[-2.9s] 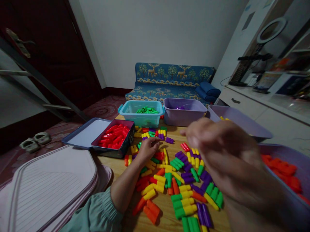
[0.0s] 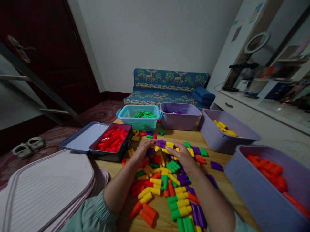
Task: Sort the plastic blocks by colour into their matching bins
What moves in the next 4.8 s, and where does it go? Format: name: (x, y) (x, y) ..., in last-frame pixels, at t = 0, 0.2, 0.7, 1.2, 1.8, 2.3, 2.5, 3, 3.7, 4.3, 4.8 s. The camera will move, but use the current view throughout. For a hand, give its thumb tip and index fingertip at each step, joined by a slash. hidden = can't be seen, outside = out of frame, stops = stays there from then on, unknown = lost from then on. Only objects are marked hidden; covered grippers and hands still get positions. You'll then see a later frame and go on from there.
yellow double block: (167, 151) (174, 151) (170, 159) (169, 163) hidden hidden hidden hidden hidden hidden hidden
yellow triple block: (170, 145) (168, 146) (171, 153) (166, 146) (160, 138) (151, 139) (149, 143) (147, 146) (155, 145) (159, 145) (163, 146)
small bunch of purple blocks: (161, 144) (161, 145) (161, 150) (159, 154) (166, 144) (172, 147) (172, 149) (172, 141) (171, 149) (168, 153) (174, 144)
left hand: (156, 142)/(159, 142) (161, 143)/(162, 147) (167, 153)/(165, 154) (162, 149)/(158, 154) (164, 143)/(161, 133) (156, 139)/(154, 140) (154, 144)/(152, 143) (149, 151)/(149, 149) (160, 146)/(159, 140) (158, 148)/(160, 139) (161, 148)/(162, 139)
right hand: (166, 148)/(166, 149) (165, 149)/(165, 150) (168, 159)/(168, 157) (171, 169)/(171, 166) (163, 147)/(163, 146) (172, 148)/(170, 145) (174, 150)/(172, 148) (175, 141)/(172, 138) (174, 153)/(170, 143) (172, 154)/(165, 150) (170, 143)/(168, 140)

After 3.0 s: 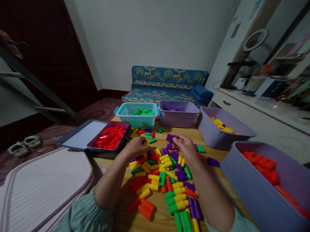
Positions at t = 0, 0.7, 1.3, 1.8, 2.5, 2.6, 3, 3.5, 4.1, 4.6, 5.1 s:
yellow triple block: (145, 144) (153, 142) (158, 143) (161, 143) (154, 142) (155, 143) (160, 142) stops
small bunch of purple blocks: (170, 139) (169, 146) (166, 150) (172, 141) (172, 144) (172, 144) (177, 126) (177, 106) hidden hidden hidden
left hand: (148, 148)/(147, 146) (158, 144)/(158, 137) (157, 145)/(158, 136) (160, 145)/(161, 136) (159, 146)/(157, 137) (159, 147)/(158, 141) (159, 147)/(157, 141) (174, 96)/(175, 100) (155, 141)/(157, 136) (140, 134)/(139, 131) (143, 131)/(142, 132)
right hand: (173, 138)/(171, 135) (172, 150)/(168, 140) (171, 151)/(163, 147) (168, 140)/(167, 137) (171, 139)/(171, 140) (172, 138)/(172, 140) (177, 123)/(177, 122) (183, 87)/(176, 94) (189, 139)/(192, 135) (186, 145)/(187, 143) (185, 145)/(186, 143)

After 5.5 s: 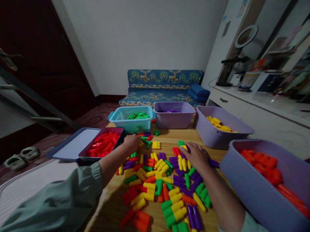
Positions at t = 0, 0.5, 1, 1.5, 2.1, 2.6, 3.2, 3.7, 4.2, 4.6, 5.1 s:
large bunch of purple blocks: hidden hidden hidden (167, 148) (161, 153) (160, 152) (158, 150) (152, 148) (147, 150) stops
left hand: (136, 145)/(139, 143) (145, 139)/(145, 135) (148, 145)/(150, 141) (163, 152)/(165, 148) (164, 156)/(165, 150) (162, 155)/(162, 151) (160, 148)/(161, 143) (156, 150)/(157, 144) (148, 149)/(150, 143) (150, 149)/(152, 146) (150, 150)/(153, 147)
right hand: (182, 147)/(184, 144) (182, 147)/(184, 144) (182, 147)/(184, 144) (166, 151)/(164, 150) (173, 159)/(168, 153) (211, 163)/(203, 158) (165, 153)/(166, 152) (182, 150)/(181, 144) (176, 153)/(173, 148) (180, 169)/(172, 157) (175, 164)/(174, 160)

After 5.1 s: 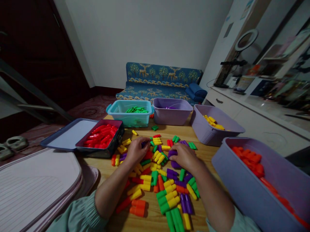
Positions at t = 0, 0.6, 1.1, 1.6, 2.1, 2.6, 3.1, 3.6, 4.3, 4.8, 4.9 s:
large bunch of purple blocks: (145, 144) (146, 144) (146, 144) (145, 144) (146, 144) (146, 144) (146, 145) (146, 145) (161, 144) (155, 140) (155, 140)
left hand: (149, 144)/(151, 141) (150, 143)/(153, 141) (150, 144)/(152, 141) (150, 144)/(152, 142) (150, 144)/(152, 142) (150, 144)/(152, 142) (151, 144)/(153, 142) (151, 145)/(153, 143) (151, 135)/(160, 135) (147, 136)/(155, 133) (144, 134)/(155, 132)
right hand: (171, 158)/(171, 154) (185, 142)/(185, 142) (183, 149)/(183, 143) (180, 149)/(179, 142) (177, 150)/(176, 142) (168, 154)/(168, 145) (177, 142)/(176, 145) (171, 148)/(173, 140) (162, 142)/(163, 140) (171, 135)/(170, 134) (172, 135)/(170, 134)

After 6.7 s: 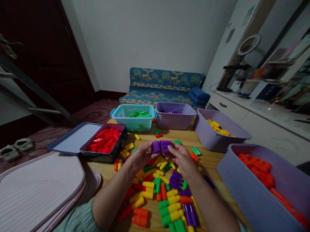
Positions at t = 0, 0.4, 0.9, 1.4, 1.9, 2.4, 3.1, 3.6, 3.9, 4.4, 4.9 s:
large bunch of purple blocks: (161, 148) (163, 148) (163, 149) (163, 148) (172, 126) (174, 111) (165, 111) stops
bunch of green blocks: hidden hidden hidden hidden hidden hidden hidden (153, 149) (159, 152) (159, 154) (159, 155)
left hand: (153, 143)/(157, 142) (159, 152)/(160, 142) (160, 150)/(158, 145) (155, 149)/(158, 141) (167, 123)/(170, 119) (176, 104)/(175, 103) (157, 140)/(162, 139) (149, 147)/(154, 146) (150, 151)/(156, 147) (151, 150)/(156, 148) (151, 150)/(154, 150)
right hand: (168, 147)/(166, 145) (168, 147)/(168, 145) (166, 149)/(166, 146) (167, 149)/(167, 145) (177, 130)/(178, 126) (177, 109)/(178, 107) (178, 149)/(173, 144) (168, 146)/(166, 146) (158, 155)/(156, 147) (159, 158)/(157, 150) (160, 159)/(157, 153)

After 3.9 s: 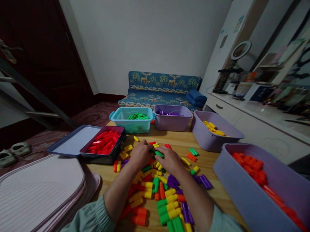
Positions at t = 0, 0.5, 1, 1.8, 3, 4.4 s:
bunch of green blocks: (157, 153) (157, 155) (157, 156) (160, 149) (150, 147) (158, 146)
green double block: (194, 152) (194, 152) (194, 152) (194, 152) (191, 149) (163, 145)
left hand: (148, 152)/(154, 148) (149, 151)/(154, 149) (149, 151)/(152, 151) (156, 139)/(161, 142) (151, 139)/(154, 139) (159, 149)/(159, 140)
right hand: (156, 156)/(154, 148) (157, 158)/(155, 151) (158, 159)/(155, 154) (160, 148)/(159, 144) (191, 153)/(190, 150) (163, 149)/(161, 141)

